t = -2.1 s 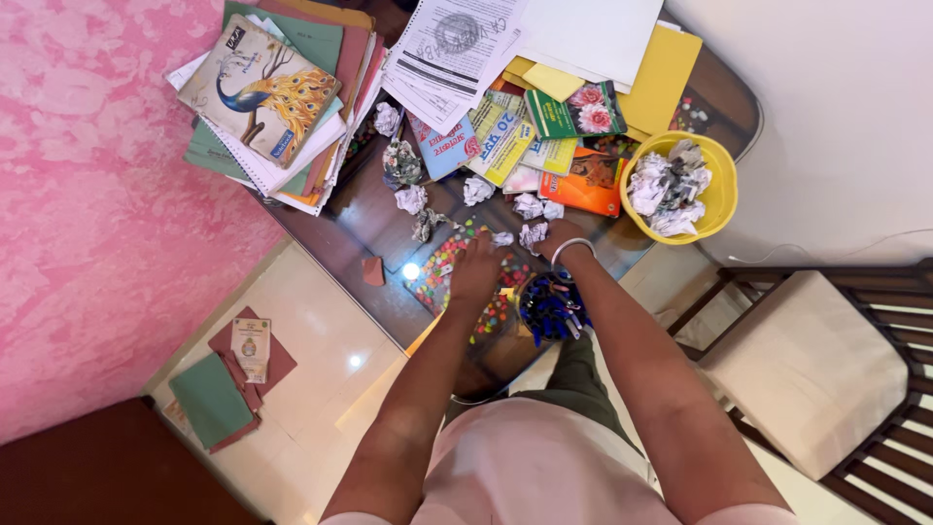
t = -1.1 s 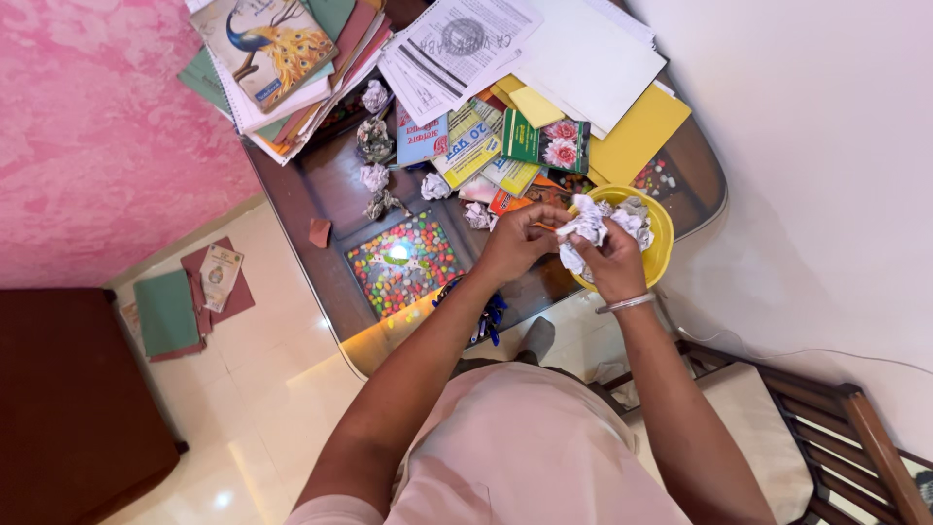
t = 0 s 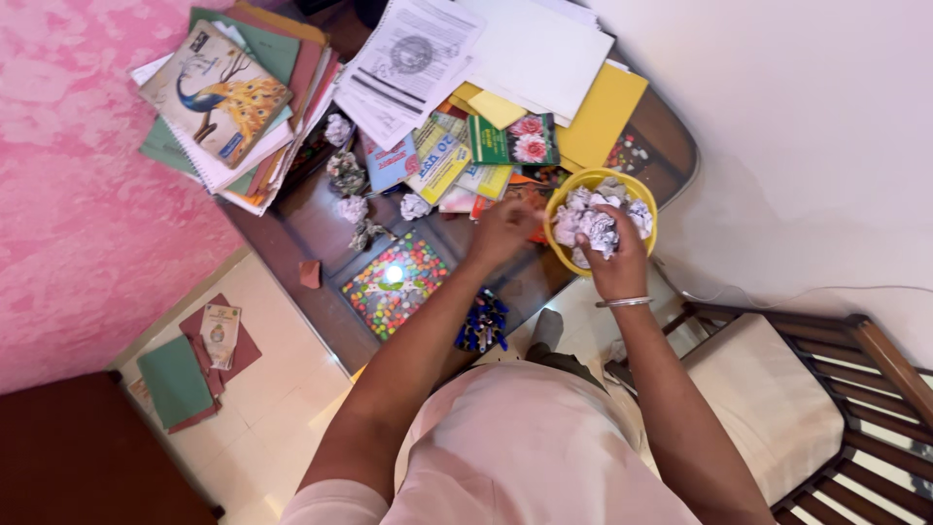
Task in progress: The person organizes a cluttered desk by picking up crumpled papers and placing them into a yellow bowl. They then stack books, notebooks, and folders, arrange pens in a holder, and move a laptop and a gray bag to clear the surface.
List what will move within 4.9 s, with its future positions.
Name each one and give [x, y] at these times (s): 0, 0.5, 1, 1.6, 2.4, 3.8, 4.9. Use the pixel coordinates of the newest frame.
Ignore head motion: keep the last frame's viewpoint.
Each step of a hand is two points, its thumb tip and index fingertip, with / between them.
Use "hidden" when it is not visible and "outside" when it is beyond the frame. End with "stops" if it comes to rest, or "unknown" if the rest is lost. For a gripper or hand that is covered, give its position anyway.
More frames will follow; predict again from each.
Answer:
large crumpled newspaper ball: [345, 172] [345, 172] [345, 172] [345, 172] [345, 172] [345, 172] [424, 162]
crumpled white paper ball: [351, 209] [351, 209] [351, 209] [351, 209] [351, 209] [351, 209] [536, 180]
small crumpled gray newspaper: [364, 235] [364, 235] [364, 235] [418, 235] [584, 243] hidden hidden
crumpled white paper ball: [414, 206] [414, 206] [414, 206] [414, 206] [433, 231] hidden hidden
crumpled white paper ball: [472, 234] [466, 232] [504, 214] hidden hidden hidden hidden
left hand: [541, 226]/[533, 218] [473, 231]/[452, 225] [431, 239]/[427, 224] [430, 239]/[414, 222] [429, 249]/[423, 227] [455, 212]/[448, 202] [426, 176]/[410, 141]
right hand: [576, 241]/[596, 207] [576, 249]/[616, 200] [493, 235]/[499, 209] [587, 255]/[616, 202] [587, 249]/[591, 232] [515, 237]/[515, 219] [541, 188]/[558, 176]

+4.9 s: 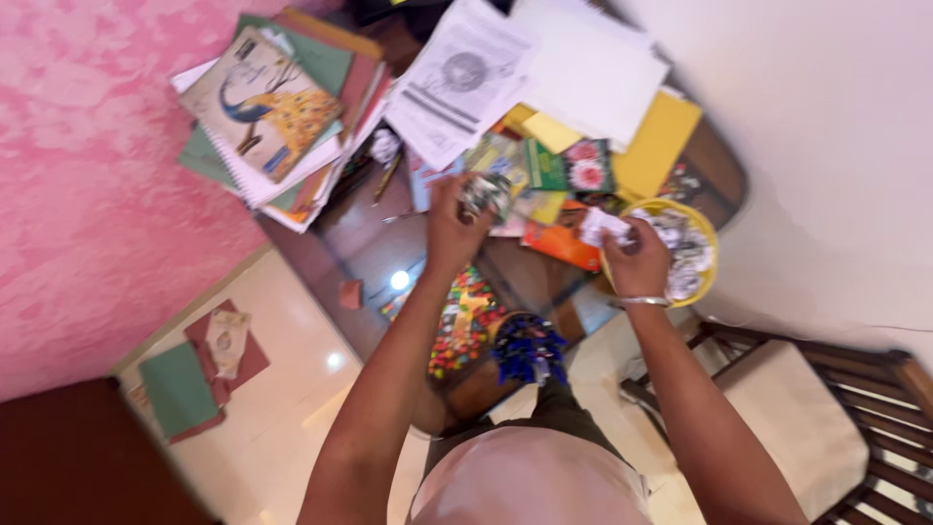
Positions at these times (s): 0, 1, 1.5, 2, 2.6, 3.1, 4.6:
yellow bowl: [663, 252] [690, 268] [676, 257] [676, 257] [676, 257] [685, 268] [731, 189]
crumpled white paper ball: [385, 144] [385, 144] [385, 144] [388, 147] [600, 229] [787, 142] [787, 142]
large crumpled newspaper ball: [485, 195] [736, 166] stops
left hand: [490, 212]/[477, 176] [671, 276]/[645, 226] [482, 217]/[476, 210] [413, 166]/[396, 137] [598, 245]/[586, 215] [648, 303]/[629, 237] [738, 221]/[711, 146]
right hand: [603, 232]/[621, 221] [720, 242]/[731, 219] [642, 244]/[638, 237] [539, 239]/[532, 234] [684, 271]/[683, 264] [729, 290]/[734, 278] [795, 197]/[786, 190]

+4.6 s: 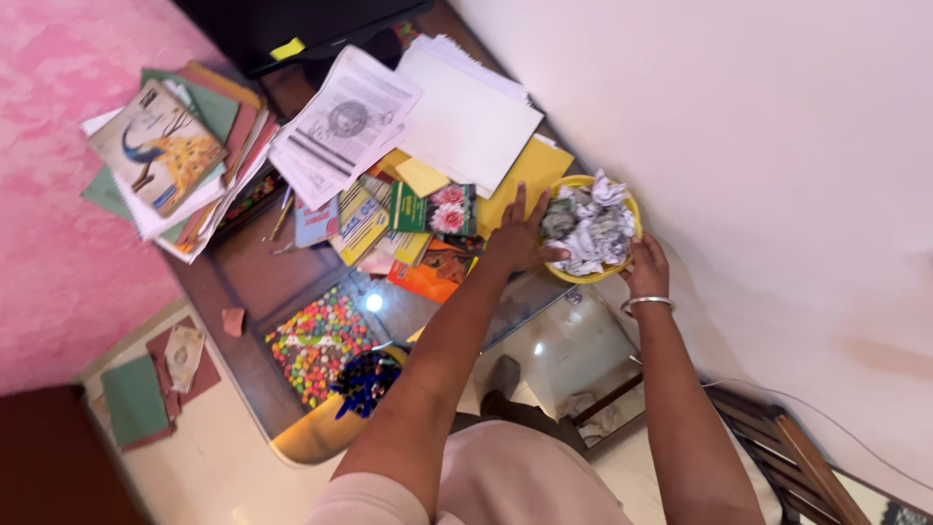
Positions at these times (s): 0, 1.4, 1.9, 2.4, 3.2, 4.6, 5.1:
yellow bowl: [589, 227] [533, 234] stops
peacock-cover notebook with white spiral notebook: [156, 149] [156, 149] [161, 126] [143, 183] [277, 310] [229, 318] [229, 318]
orange booklet: [434, 270] [466, 264] [468, 253] [478, 271] [478, 271] [429, 280] [404, 303]
left hand: [569, 262]/[548, 188] [193, 249]/[191, 257] [162, 168]/[133, 186] [115, 244]/[82, 200] [248, 352]/[229, 328] [320, 372]/[315, 366] [298, 343]/[299, 338]
right hand: [636, 239]/[636, 231] [427, 246]/[435, 237] [377, 240]/[391, 229] [279, 239]/[293, 222] [298, 317]/[303, 288] [447, 319]/[438, 286] [435, 299]/[434, 287]

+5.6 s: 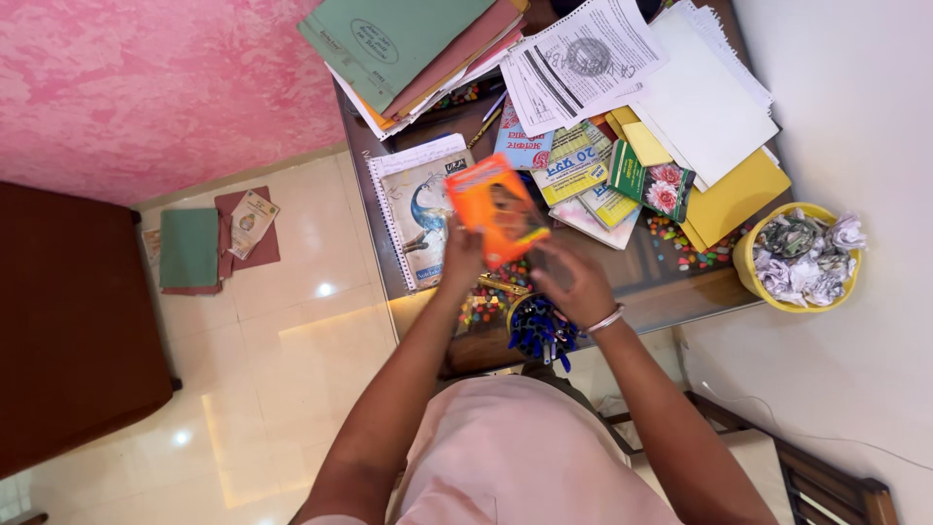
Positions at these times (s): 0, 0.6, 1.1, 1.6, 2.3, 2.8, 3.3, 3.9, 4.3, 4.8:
orange booklet: [497, 210] [411, 211] [397, 200] [397, 200] [397, 200] hidden hidden hidden hidden hidden
pastel pink and blue booklet: [590, 223] [586, 212] [582, 226] [432, 190] [414, 200] [389, 188] [389, 188] hidden hidden hidden
yellow '20' booklet: [608, 201] [608, 201] [608, 201] [608, 201] [578, 191] [553, 200] [428, 183] [418, 182] [426, 173] [392, 163]
yellow '20' booklet: [571, 163] [571, 163] [571, 163] [571, 163] [571, 163] [571, 163] [571, 163] [510, 159] [545, 118] [442, 185]
left hand: [482, 227]/[469, 211] [416, 251]/[388, 237] [500, 218]/[492, 205] [421, 222]/[424, 217] [421, 236]/[379, 222] [493, 207]/[472, 159] [418, 211]/[411, 202] [422, 226]/[390, 223] [444, 200]/[413, 180] [433, 197]/[416, 186]
right hand: [541, 274]/[542, 249] [609, 213]/[598, 214] [617, 236]/[611, 222] [605, 214]/[596, 212] [577, 209]/[574, 207] [597, 211]/[600, 200] [469, 211]/[473, 188] [521, 180]/[528, 172] [555, 144]/[559, 130] [502, 154]/[521, 126]

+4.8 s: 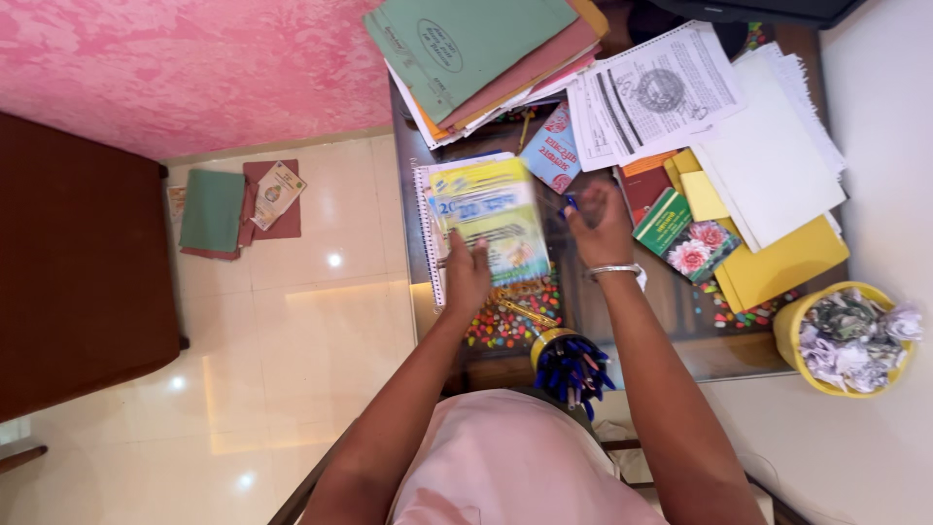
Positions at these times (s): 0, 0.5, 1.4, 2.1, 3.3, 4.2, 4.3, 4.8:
yellow '20' booklet: [496, 226] [477, 226] [480, 225] [480, 225] [480, 225] hidden hidden hidden
light blue booklet with red lettering: [554, 150] [558, 150] [564, 263] [481, 232] [481, 232] hidden hidden hidden
green book with pink flowers: [685, 236] [685, 236] [685, 236] [686, 249] [686, 332] [488, 227] stops
maroon and orange book: [647, 182] [647, 182] [647, 182] [647, 182] [697, 275] [472, 218] [475, 217] [481, 217]
left hand: [485, 240]/[469, 224] [469, 255]/[430, 229] [541, 266]/[544, 239] [610, 238]/[600, 223] [646, 354]/[679, 335] [471, 257]/[455, 274] [461, 255]/[443, 255] [454, 235]/[446, 249]
right hand: [566, 208]/[591, 184] [564, 182]/[579, 176] [587, 243]/[596, 224] [708, 270]/[698, 275] [733, 310]/[711, 295] [502, 233]/[522, 198] [507, 234]/[524, 204] [503, 248]/[522, 239]

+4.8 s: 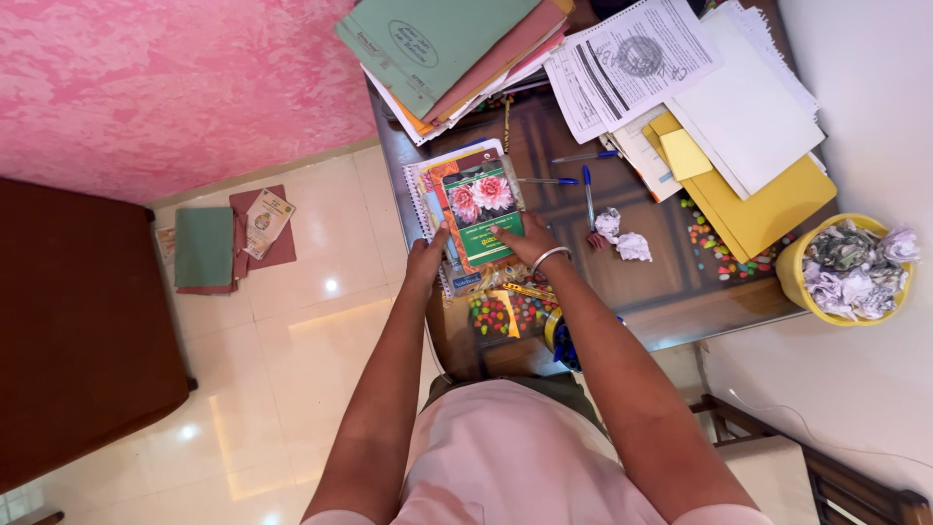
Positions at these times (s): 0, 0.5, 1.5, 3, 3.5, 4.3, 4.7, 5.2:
yellow holder full of blue pens: [566, 338] [566, 338] [566, 338] [566, 338] [566, 338] [566, 338] [598, 321] [628, 288]
maroon and orange book: [469, 204] [474, 218] [477, 227] [487, 227] [485, 221] stops
worn tan book with orange-striped spine: [646, 155] [646, 155] [698, 137] [467, 231] [469, 227] [511, 223] stops
left hand: [445, 226]/[439, 242] [482, 231]/[456, 248] [475, 239]/[463, 229] [471, 260]/[430, 238] [464, 298]/[430, 249] [534, 302]/[527, 294] [569, 287]/[559, 306] [627, 237]/[640, 229]
right hand: [496, 232]/[512, 221] [632, 204]/[644, 192] [754, 143]/[755, 133] [513, 279]/[535, 223] [520, 282]/[531, 216] [613, 245]/[615, 232] [634, 286]/[620, 298] [673, 276]/[654, 242]

